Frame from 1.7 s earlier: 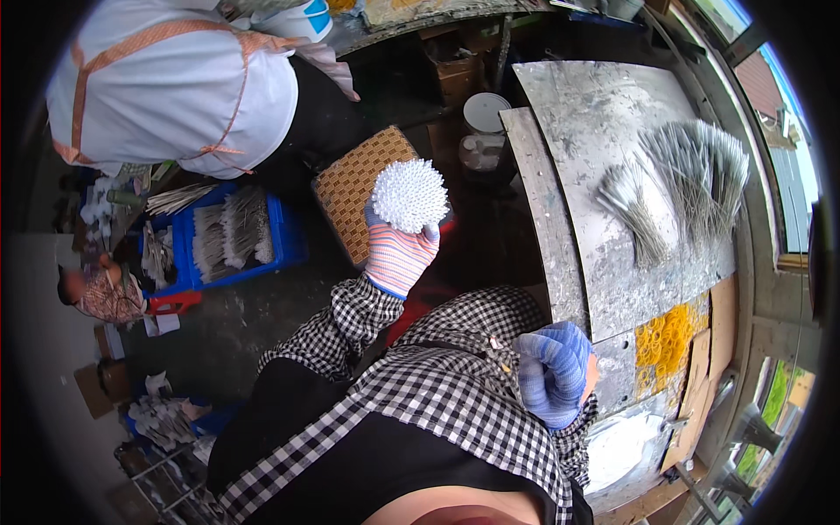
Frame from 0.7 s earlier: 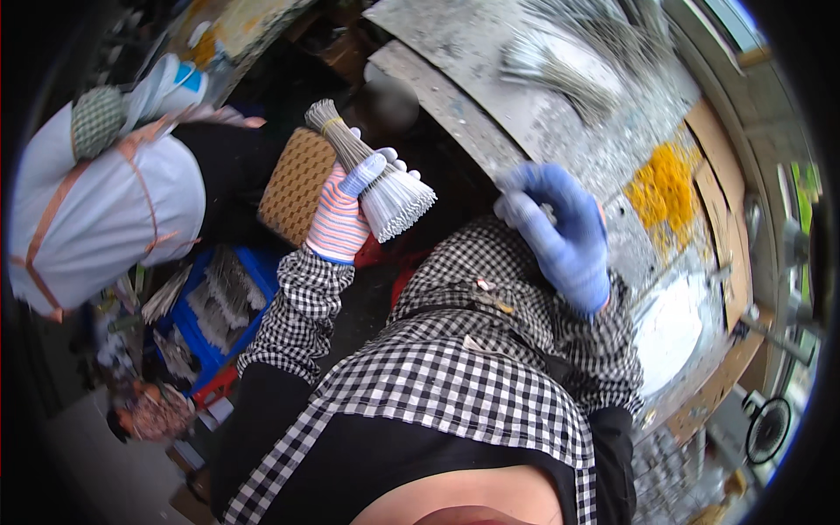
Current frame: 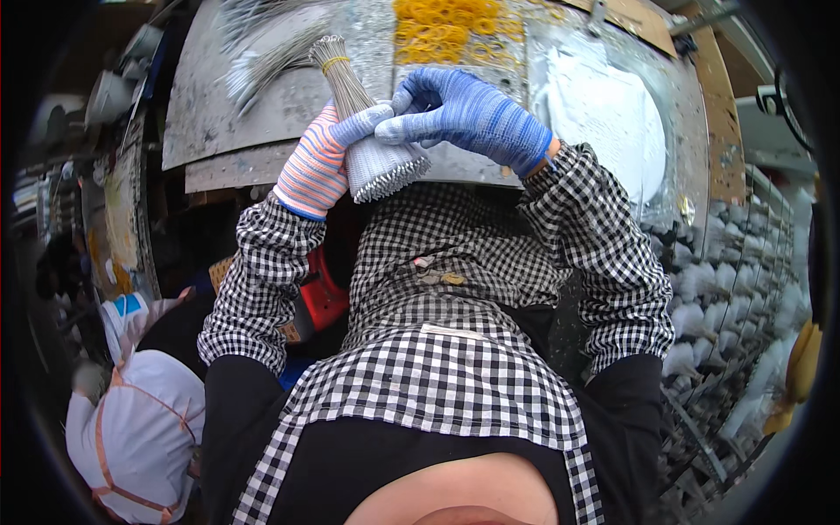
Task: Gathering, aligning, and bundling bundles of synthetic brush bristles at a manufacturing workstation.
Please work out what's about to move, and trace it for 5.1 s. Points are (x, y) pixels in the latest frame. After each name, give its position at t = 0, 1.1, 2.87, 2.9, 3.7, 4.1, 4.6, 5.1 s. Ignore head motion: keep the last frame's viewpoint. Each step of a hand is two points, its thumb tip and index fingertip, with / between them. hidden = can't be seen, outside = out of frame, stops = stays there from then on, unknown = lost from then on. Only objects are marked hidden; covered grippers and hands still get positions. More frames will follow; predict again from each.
rubber-banded bundle of white-tipped bristles: (364, 121) (405, 109) (360, 94) (360, 94) (369, 82) (546, 82) (603, 130) (599, 127)
left hand: (381, 114)/(398, 99) (418, 183)/(431, 52) (394, 149)/(390, 28) (395, 151)/(390, 27) (405, 150)/(412, 4) (566, 124)/(607, 80) (597, 122)/(630, 124) (592, 114)/(623, 117)
right hand: (384, 137)/(396, 120) (444, 177)/(462, 153) (408, 165)/(410, 132) (408, 162)/(410, 130) (403, 140)/(410, 108) (510, 119)/(526, 86) (538, 94)/(547, 68) (544, 96)/(548, 72)

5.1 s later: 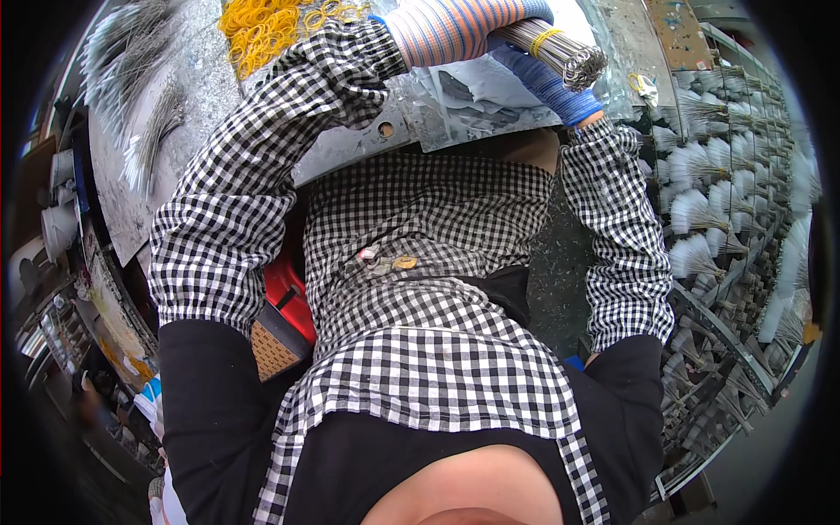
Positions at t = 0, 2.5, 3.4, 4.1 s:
rubber-banded bundle of white-tipped bristles: (535, 37) (179, 229) (182, 228) (175, 215)
left hand: (526, 29)/(550, 18) (158, 260)/(161, 228) (158, 257)/(161, 228) (146, 232)/(156, 199)
right hand: (500, 52)/(497, 32) (318, 159)/(316, 153) (321, 158)/(319, 152) (324, 149)/(324, 142)

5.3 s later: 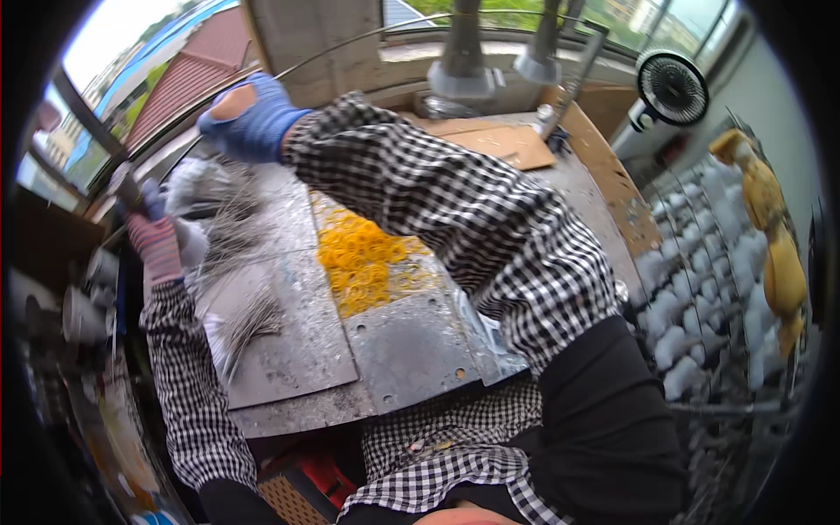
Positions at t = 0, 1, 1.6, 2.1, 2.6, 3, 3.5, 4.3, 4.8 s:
rubber-banded bundle of white-tipped bristles: (157, 217) (382, 71) (361, 104) stops
loose bunch of white-tipped gray bristles: hidden hidden (250, 319) (231, 252) (226, 267) (224, 273) (247, 329) (266, 336) (272, 370)
left hand: (157, 186)/(141, 176) (394, 62)/(354, 19) (257, 332)/(251, 296) (224, 261)/(212, 211) (228, 277)/(219, 248) (232, 283)/(216, 255) (254, 341)/(238, 308) (273, 343)/(261, 312) (272, 352)/(268, 343)
right hand: (219, 134)/(226, 131) (442, 48)/(426, 5) (299, 241)/(288, 235) (314, 217)/(310, 215) (214, 238)/(205, 233) (220, 244)/(214, 237) (220, 241)/(220, 236) (248, 304)/(243, 301) (246, 276)/(243, 273)

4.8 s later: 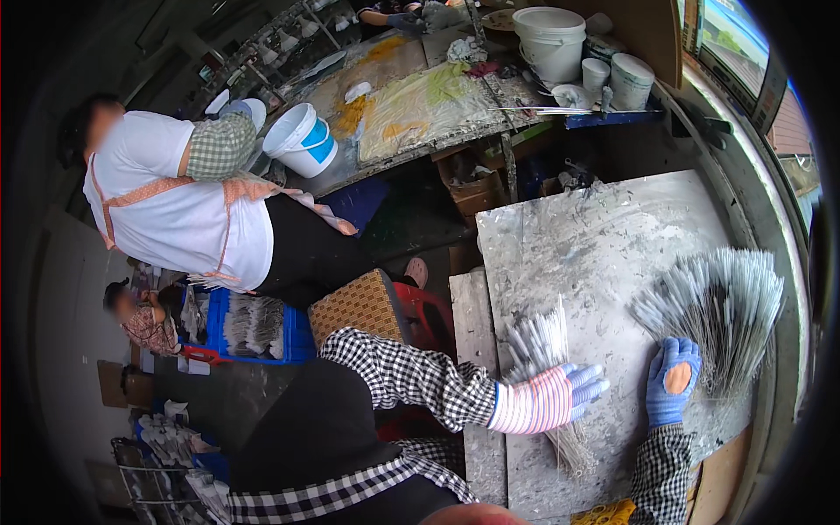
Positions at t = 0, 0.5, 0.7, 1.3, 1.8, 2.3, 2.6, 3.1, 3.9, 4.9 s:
loose bunch of white-tipped gray bristles: (551, 387) (540, 388) (550, 378) (666, 388) outside outside outside outside hidden outside
left hand: (570, 411)/(583, 396) (556, 410)/(566, 398) (562, 402)/(560, 396) (620, 382)/(638, 372) outside outside outside outside outside outside
right hand: (665, 351)/(670, 344) (664, 347)/(668, 342) (668, 332)/(669, 330) unknown

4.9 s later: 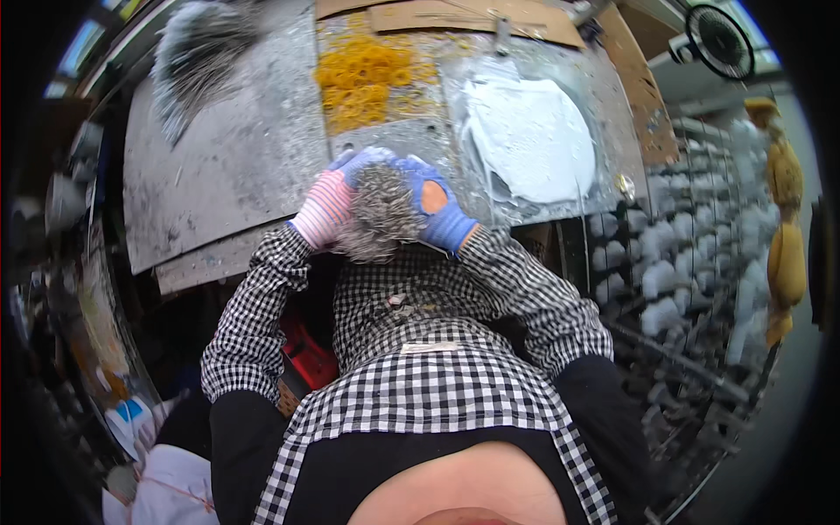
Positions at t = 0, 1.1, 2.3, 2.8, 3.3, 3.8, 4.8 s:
loose bunch of white-tipped gray bristles: (378, 210) (352, 245) (431, 195) (531, 179) (413, 228) (409, 221) (483, 127)
small bunch of white-tipped gray bristles: hidden hidden (215, 238) (224, 318) (364, 244) (372, 233) (220, 252)
left hand: (387, 215)/(393, 170) (420, 287)/(421, 272) (276, 266)/(272, 295) (318, 297)/(321, 287) (403, 283)/(410, 267) (408, 277)/(404, 270) (274, 299)/(268, 304)
right hand: (381, 216)/(377, 163) (364, 308)/(367, 260) (456, 259)/(461, 233) (456, 241)/(456, 233) (422, 279)/(411, 269) (402, 288)/(398, 272) (458, 209)/(455, 204)

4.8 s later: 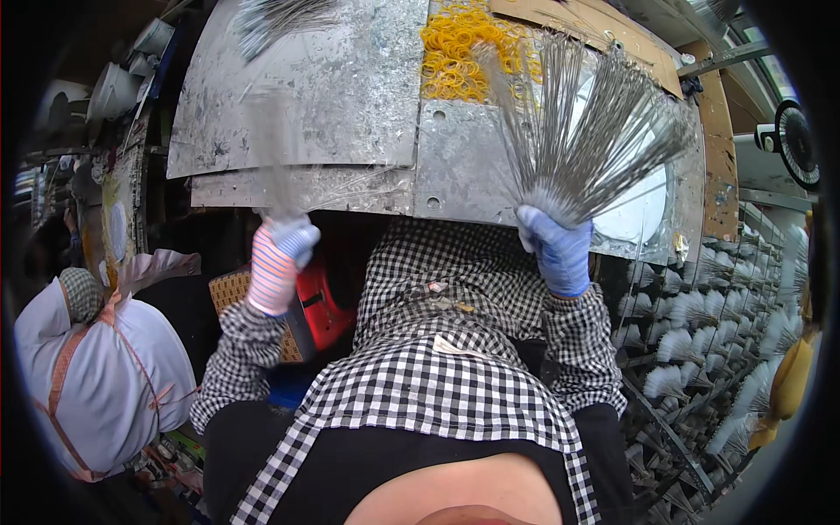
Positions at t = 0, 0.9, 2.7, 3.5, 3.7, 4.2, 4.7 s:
loose bunch of white-tipped gray bristles: (577, 144) (482, 206) (482, 201) (532, 191) (476, 214) (483, 252) (505, 142)
small bunch of white-tipped gray bristles: (277, 164) (296, 94) (293, 101) stops
left hand: (314, 230)/(305, 232) (293, 141)/(261, 107) (579, 412)/(578, 378) (566, 425)/(579, 407) (435, 333)/(440, 327) (498, 327)/(552, 223) (536, 168)/(535, 143)
right hand: (527, 209)/(525, 204) (467, 258)/(471, 246) (468, 258)/(471, 252) (479, 264)/(479, 254) (463, 268)/(464, 260) (446, 297)/(442, 240) (567, 116)/(589, 15)

